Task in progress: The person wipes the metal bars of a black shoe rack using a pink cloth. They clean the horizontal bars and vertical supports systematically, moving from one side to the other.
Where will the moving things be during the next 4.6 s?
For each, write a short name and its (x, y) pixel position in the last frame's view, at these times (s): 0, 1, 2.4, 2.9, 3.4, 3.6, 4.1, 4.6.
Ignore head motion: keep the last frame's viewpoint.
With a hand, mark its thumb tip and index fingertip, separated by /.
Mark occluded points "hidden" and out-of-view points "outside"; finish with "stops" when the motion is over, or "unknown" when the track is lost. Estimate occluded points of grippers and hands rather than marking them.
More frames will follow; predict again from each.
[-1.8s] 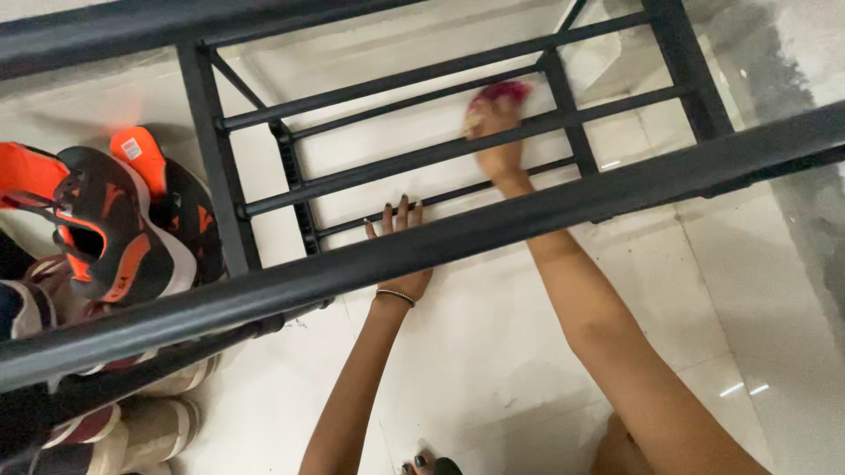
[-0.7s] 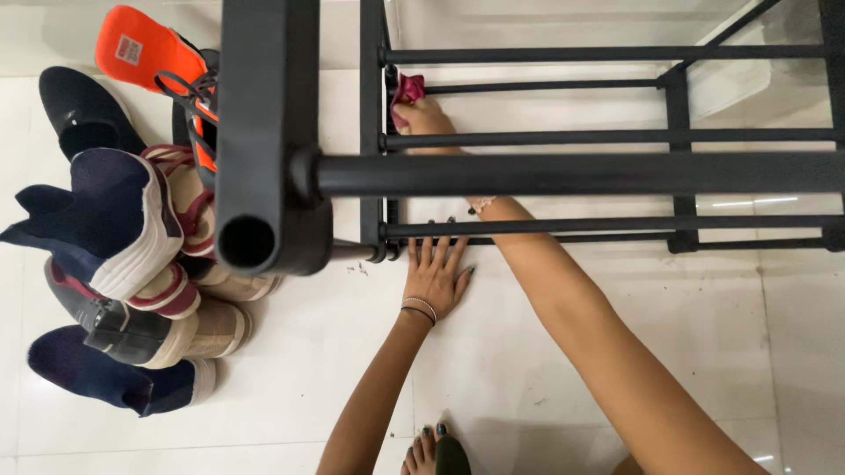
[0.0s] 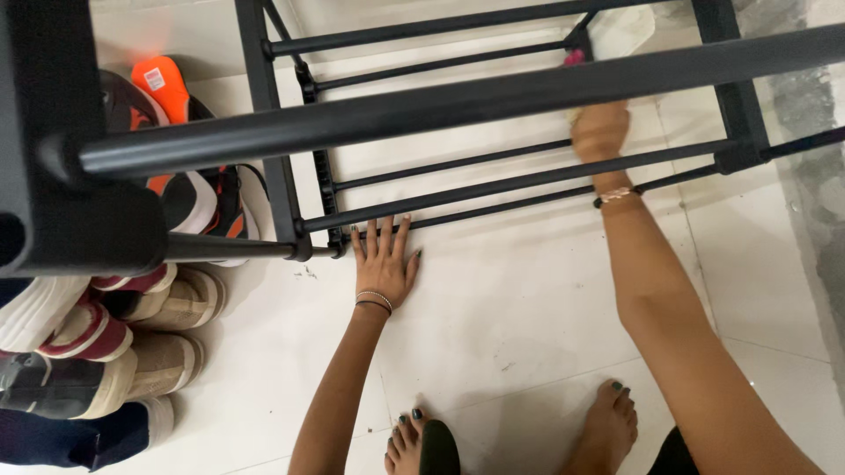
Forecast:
pink patterned cloth: (574, 59) hidden (432, 213) (377, 211) (378, 240) (426, 237) (570, 190) (576, 162)
left hand: (416, 255)/(405, 216) (410, 258)/(402, 219) (402, 274)/(396, 245) (379, 269)/(367, 233) (395, 264)/(395, 229) (414, 269)/(420, 230) (504, 264)/(517, 221) (507, 282)/(521, 250)
right hand: (574, 105)/(573, 94) (558, 98)/(559, 93) (471, 236)/(457, 209) (388, 247)/(378, 229) (402, 254)/(395, 237) (423, 244)/(419, 231) (585, 212)/(590, 191) (580, 177)/(586, 161)

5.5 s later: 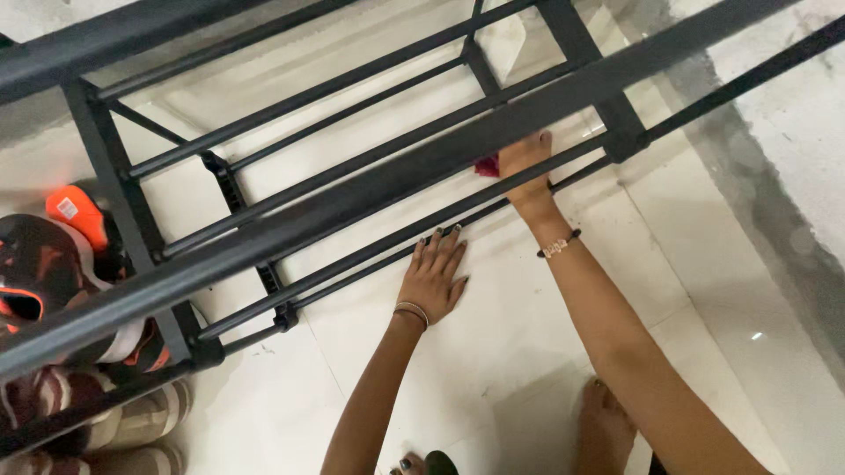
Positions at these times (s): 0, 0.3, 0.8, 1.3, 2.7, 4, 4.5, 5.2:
pink patterned cloth: (488, 165) (486, 236) (323, 250) (145, 355) (290, 103) (417, 8) (83, 183) (511, 79)
left hand: (466, 279)/(461, 242) (467, 284)/(464, 249) (347, 317)/(314, 320) (148, 383)/(111, 353) (339, 226)/(278, 179) (364, 236)/(309, 180) (332, 302)/(281, 249) (374, 305)/(345, 242)
right hand: (501, 138)/(506, 124) (513, 226)/(508, 216) (363, 253)/(341, 232) (126, 341)/(111, 343) (326, 118)/(303, 80) (435, 24)/outside (134, 223)/(108, 220) (510, 102)/(488, 77)

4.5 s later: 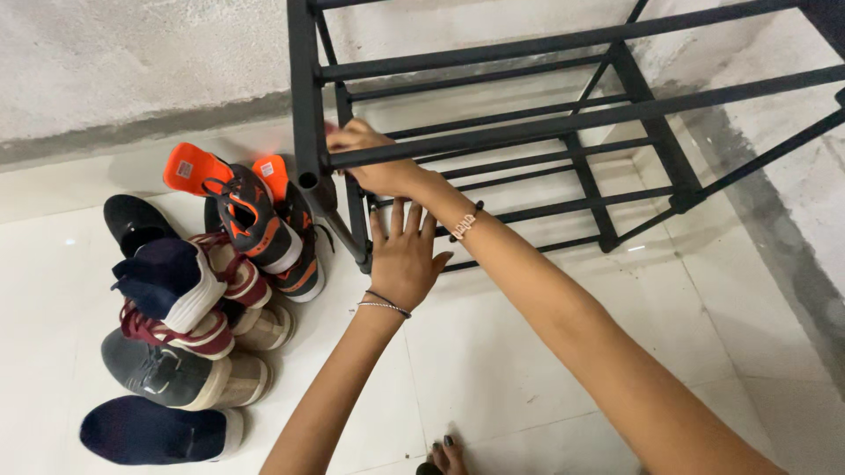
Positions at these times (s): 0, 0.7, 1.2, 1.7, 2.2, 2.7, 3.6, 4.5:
pink patterned cloth: (331, 133) (609, 148) (531, 156) (621, 189) (425, 226) (325, 273) (333, 128) (401, 191)
left hand: (447, 256)/(430, 207) (475, 267)/(477, 211) (466, 269)/(464, 208) (445, 285)/(437, 226) (380, 308)/(381, 282) (326, 285)/(317, 268) (348, 151)/(342, 136) (352, 226)/(341, 185)
right hand: (343, 167)/(330, 160) (604, 162)/(593, 142) (541, 162)/(524, 144) (612, 209)/(609, 183) (437, 247)/(419, 234) (403, 269)/(386, 248) (431, 220)/(418, 205) (420, 189)/(405, 173)

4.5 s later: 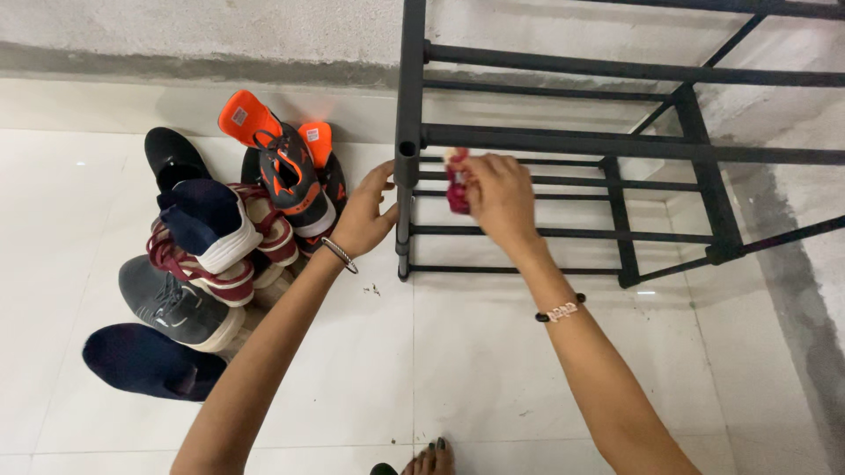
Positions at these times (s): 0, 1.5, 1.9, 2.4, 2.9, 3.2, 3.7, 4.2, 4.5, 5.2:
pink patterned cloth: (457, 181) (712, 213) (699, 175) (577, 157) (640, 126) (477, 111) (515, 145) (601, 162) (534, 192) (559, 231)
left hand: (399, 205)/(397, 162) (544, 272)/(568, 224) (564, 224)/(579, 176) (538, 188)/(531, 143) (515, 173)/(491, 139) (461, 141)/(432, 112) (483, 138)/(454, 117) (529, 207)/(509, 162) (519, 217)/(504, 169) (536, 238)/(542, 194)
right hand: (475, 182)/(465, 164) (738, 237)/(745, 208) (713, 194)/(717, 171) (599, 164)/(584, 146) (634, 122)/(640, 110) (482, 104)/(472, 93) (517, 159)/(514, 148) (598, 183)/(597, 171) (550, 224)/(537, 206) (574, 264)/(565, 239)

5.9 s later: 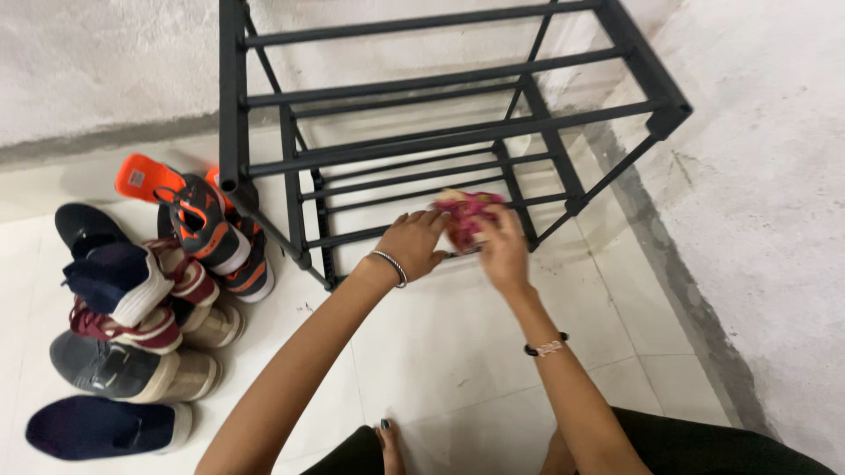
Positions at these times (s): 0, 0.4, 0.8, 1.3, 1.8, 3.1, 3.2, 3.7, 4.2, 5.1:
pink patterned cloth: (467, 218) (672, 84) (607, 57) (525, 49) (442, 39) (193, 146) (184, 173) (350, 126) (506, 31) (351, 8)
left hand: (445, 255)/(447, 213) (530, 211)/(554, 174) (462, 136)/(447, 84) (288, 130)/(244, 65) (256, 121)/(201, 66) (122, 149)/(98, 120) (120, 150)/(92, 117) (298, 177)/(266, 121) (296, 143)/(237, 85) (283, 156)/(218, 111)
right hand: (491, 239)/(477, 215) (657, 109)/(673, 82) (619, 40)/(602, 21) (532, 30)/(524, 7) (439, 64)/(429, 46) (182, 145)/(185, 141) (171, 173)/(172, 173) (371, 139)/(353, 122) (531, 12)/outside outside

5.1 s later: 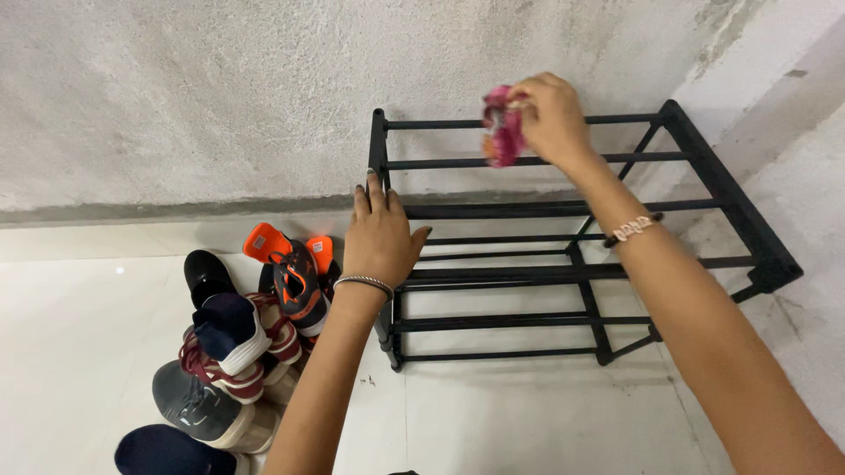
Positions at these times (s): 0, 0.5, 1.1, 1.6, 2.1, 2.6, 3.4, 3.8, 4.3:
pink patterned cloth: (502, 127) (425, 132) (670, 141) (684, 183) (435, 169) (354, 259) (765, 220) (654, 263) (411, 248)
left hand: (428, 231)/(387, 189) (424, 230)/(387, 189) (497, 241)/(480, 206) (493, 243)/(478, 212) (400, 251)/(368, 208) (317, 230)/(321, 219) (480, 288)/(466, 256) (419, 247)/(389, 213) (405, 257)/(405, 227)
right hand: (528, 106)/(509, 98) (436, 134)/(427, 121) (689, 135)/(679, 123) (707, 183)/(698, 166) (448, 159)/(435, 146) (359, 245)/(349, 244) (810, 215)/(785, 203) (641, 288)/(646, 259) (424, 248)/(421, 236)

